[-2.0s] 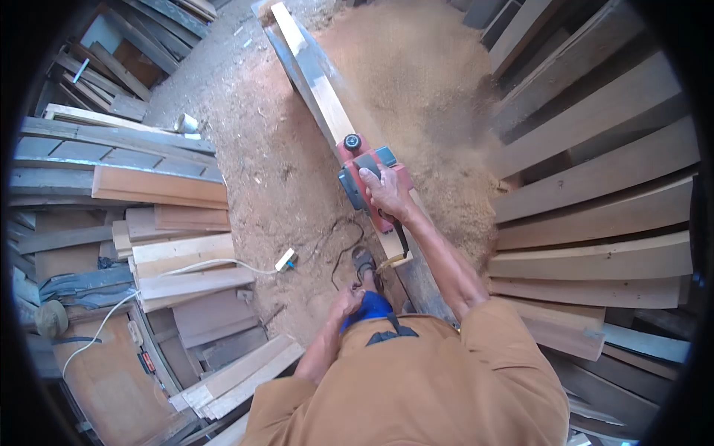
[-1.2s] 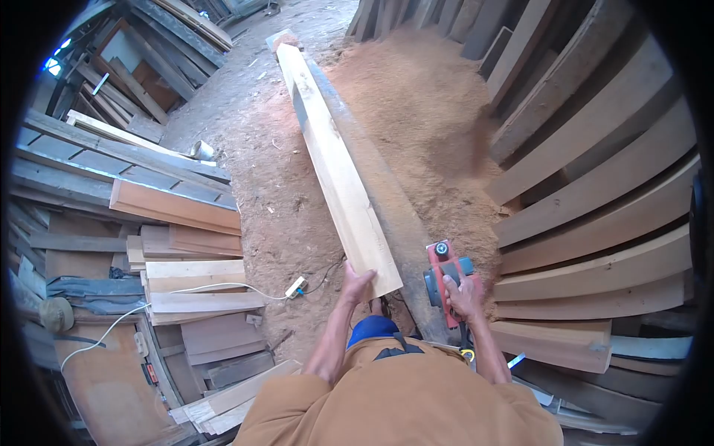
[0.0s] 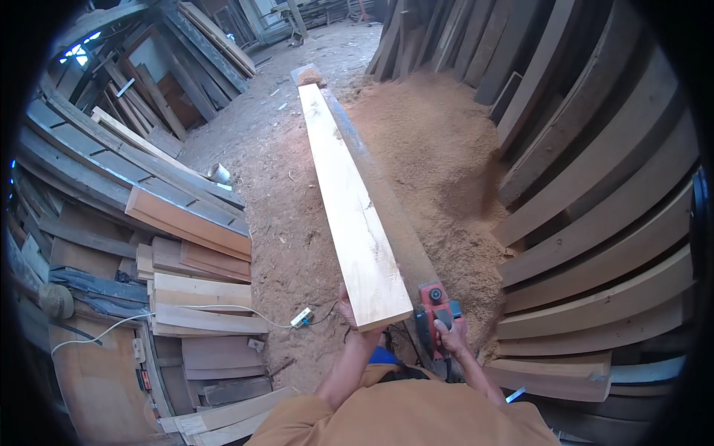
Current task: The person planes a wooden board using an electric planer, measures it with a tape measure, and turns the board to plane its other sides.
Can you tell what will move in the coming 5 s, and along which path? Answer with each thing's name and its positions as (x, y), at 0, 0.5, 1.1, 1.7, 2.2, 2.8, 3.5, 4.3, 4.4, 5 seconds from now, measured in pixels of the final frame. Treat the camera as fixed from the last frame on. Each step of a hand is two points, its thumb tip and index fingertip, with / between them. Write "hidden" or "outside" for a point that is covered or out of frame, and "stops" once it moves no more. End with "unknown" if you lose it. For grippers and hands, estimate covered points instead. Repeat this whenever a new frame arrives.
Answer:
long pale wooden board: (345, 201) (342, 199) (337, 151) (318, 150) (305, 150) (327, 177) (354, 218) (344, 209) (347, 210) (348, 214)
yellow and black tape measure: (469, 386) (469, 386) (469, 386) (469, 386) (469, 386) (480, 371) (494, 351) (450, 333) (444, 330) (399, 308)
left hand: (342, 282)/(376, 257) (338, 284)/(363, 267) (294, 181)/(337, 146) (277, 189)/(320, 151) (265, 172)/(322, 143) (307, 212)/(347, 192) (353, 291)/(371, 281) (340, 294)/(357, 287) (341, 296)/(358, 288) (347, 295)/(365, 288)
right hand: (435, 322)/(438, 329) (426, 320)/(446, 291) (370, 225)/(401, 165) (374, 243)/(404, 176) (439, 294)/(444, 282) (460, 379)/(469, 371) (490, 352)/(490, 349) (381, 319)/(366, 295) (380, 319)/(365, 296) (394, 322)/(382, 313)

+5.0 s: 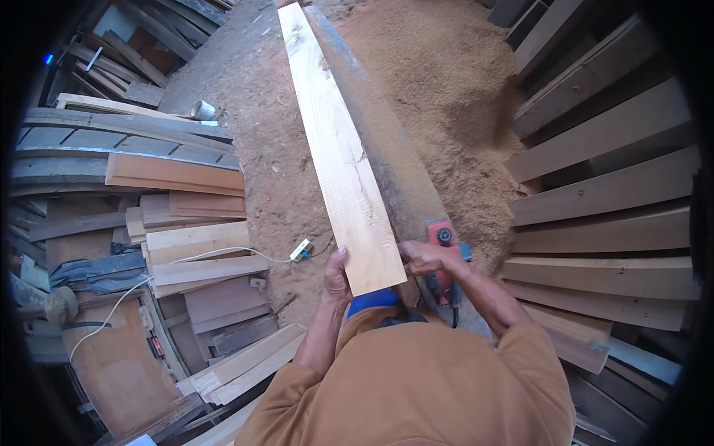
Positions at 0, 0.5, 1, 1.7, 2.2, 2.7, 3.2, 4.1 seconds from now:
long pale wooden board: (338, 154) (337, 155) (336, 153) (325, 138) (321, 134) (328, 150) (331, 160) (332, 156)
yellow and black tape measure: (406, 263) (414, 265) (431, 240) (353, 259) (357, 264) (402, 251) (421, 244) (430, 242)
left hand: (343, 248)/(365, 235) (342, 250)/(363, 237) (329, 251)/(355, 233) (348, 269)/(336, 238) (346, 271)/(341, 250) (348, 270)/(339, 244) (343, 270)/(328, 237) (328, 254)/(338, 236)
right hand: (399, 275)/(385, 262) (411, 279)/(396, 266) (424, 249)/(422, 224) (348, 278)/(335, 239) (352, 284)/(334, 245) (389, 263)/(381, 247) (414, 257)/(400, 237) (424, 255)/(412, 234)

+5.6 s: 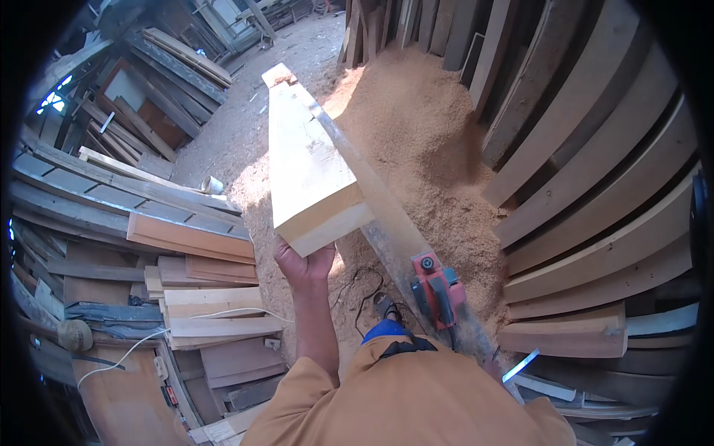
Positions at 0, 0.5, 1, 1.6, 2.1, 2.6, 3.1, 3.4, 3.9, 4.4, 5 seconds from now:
long pale wooden board: (303, 158) (301, 169) (275, 149) (278, 144) (329, 182) (343, 202) (339, 207) (350, 191) (354, 198) stops
red electric planer: (436, 291) (436, 291) (436, 291) (436, 291) (436, 290) (456, 282) (428, 252) (411, 247) (391, 247) (336, 168) (388, 274)
black power cord with yellow sleeve: (363, 307) (363, 307) (363, 307) (363, 307) (363, 307) (363, 307) (363, 307) (363, 307) (428, 341) (388, 280) (382, 351)
left hand: (279, 222)/(292, 200) (283, 227)/(299, 202) (243, 208)/(259, 176) (241, 211)/(256, 180) (327, 247)/(352, 237) (390, 294)/(390, 291) (364, 287)/(368, 293) (388, 267)/(380, 259) (415, 342)/(416, 332) (400, 327)/(402, 322) (372, 353)/(373, 351)
right hand: (477, 366)/(489, 355) (495, 354)/(500, 351) (486, 378)/(486, 377) (463, 312)/(470, 301) (432, 302)/(436, 289) (455, 298)/(460, 292) (430, 272)/(436, 257) (416, 262)/(420, 257) (396, 264)/(402, 267) (328, 159)/(336, 171) (391, 290)/(396, 282)

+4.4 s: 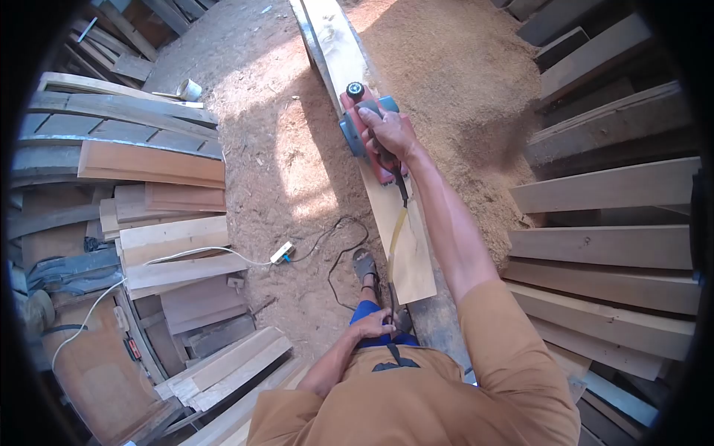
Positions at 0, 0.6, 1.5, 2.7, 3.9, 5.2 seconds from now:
long pale wooden board: (371, 169) (371, 169) (371, 169) (365, 136) (367, 143) (376, 142)
red electric planer: (374, 128) (416, 314) (342, 88) (396, 191) (404, 190) (433, 246)
black power cord with yellow sleeve: (392, 273) (367, 347) (412, 301) stops
left hand: (393, 328)/(395, 320) (352, 340)/(353, 336) (357, 304)/(354, 300) (369, 229)/(377, 222) (381, 243)/(379, 230) (379, 244)/(375, 236)
right hand: (362, 109)/(366, 125) (409, 318)/(411, 301) (337, 67)/(345, 88) (390, 180)/(397, 177) (399, 179)/(400, 186) (421, 253)/(424, 244)

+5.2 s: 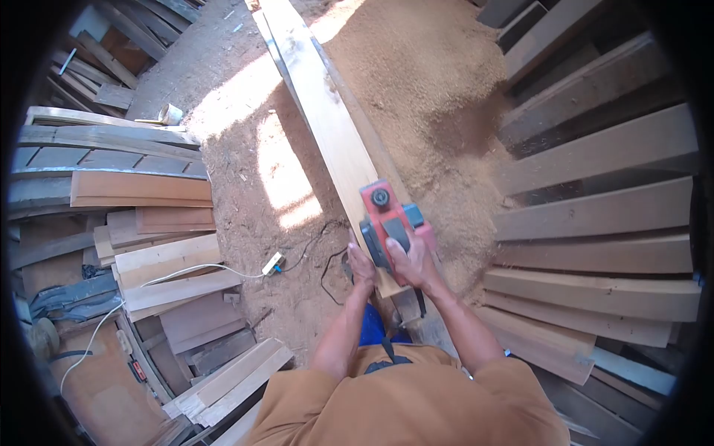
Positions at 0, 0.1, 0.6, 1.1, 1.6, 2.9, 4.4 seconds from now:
red electric planer: (394, 232) (376, 190) (333, 92) (411, 284) (383, 222) (377, 275) (360, 204)
black power cord with yellow sleeve: (328, 268) (328, 268) (328, 268) (328, 268) (328, 265) (340, 317) (366, 274)
left hand: (356, 242)/(352, 234) (356, 243)/(354, 236) (357, 243)/(354, 234) (355, 255)/(359, 244) (398, 336)/(398, 318) (323, 312)/(315, 317) (392, 297)/(389, 282)
right hand: (389, 242)/(394, 234) (368, 187)/(374, 184) (322, 73)/(329, 92) (410, 302)/(412, 290) (381, 228)/(383, 229) (371, 290)/(379, 279) (354, 218)/(361, 212)

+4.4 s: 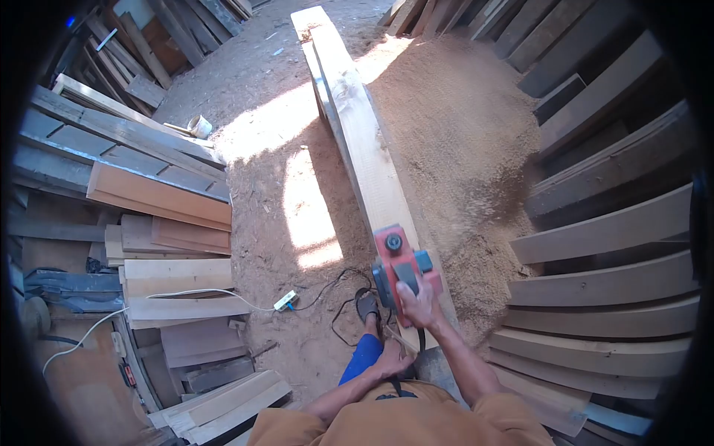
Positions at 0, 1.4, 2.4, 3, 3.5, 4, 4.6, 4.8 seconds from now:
red electric planer: (404, 273) (410, 269) (375, 151) (387, 156) (449, 354) (412, 216) (367, 102) (383, 137)
black power cord with yellow sleeve: (390, 332) (392, 334) (391, 292) (370, 284) (380, 377) (366, 299) (354, 203) (354, 203)
left hand: (413, 356)/(411, 341) (389, 333)/(402, 346) (399, 361)/(401, 354) (357, 325)/(352, 328) (371, 371)/(366, 364) (362, 301)/(373, 308) (395, 280)/(390, 274) (394, 282)/(388, 273)
right hand: (398, 287)/(402, 280) (405, 275)/(411, 259) (366, 131)/(371, 153) (379, 136)/(383, 160) (448, 375)/(448, 360) (407, 205)/(407, 219) (359, 76)/(365, 97) (377, 118)/(381, 140)

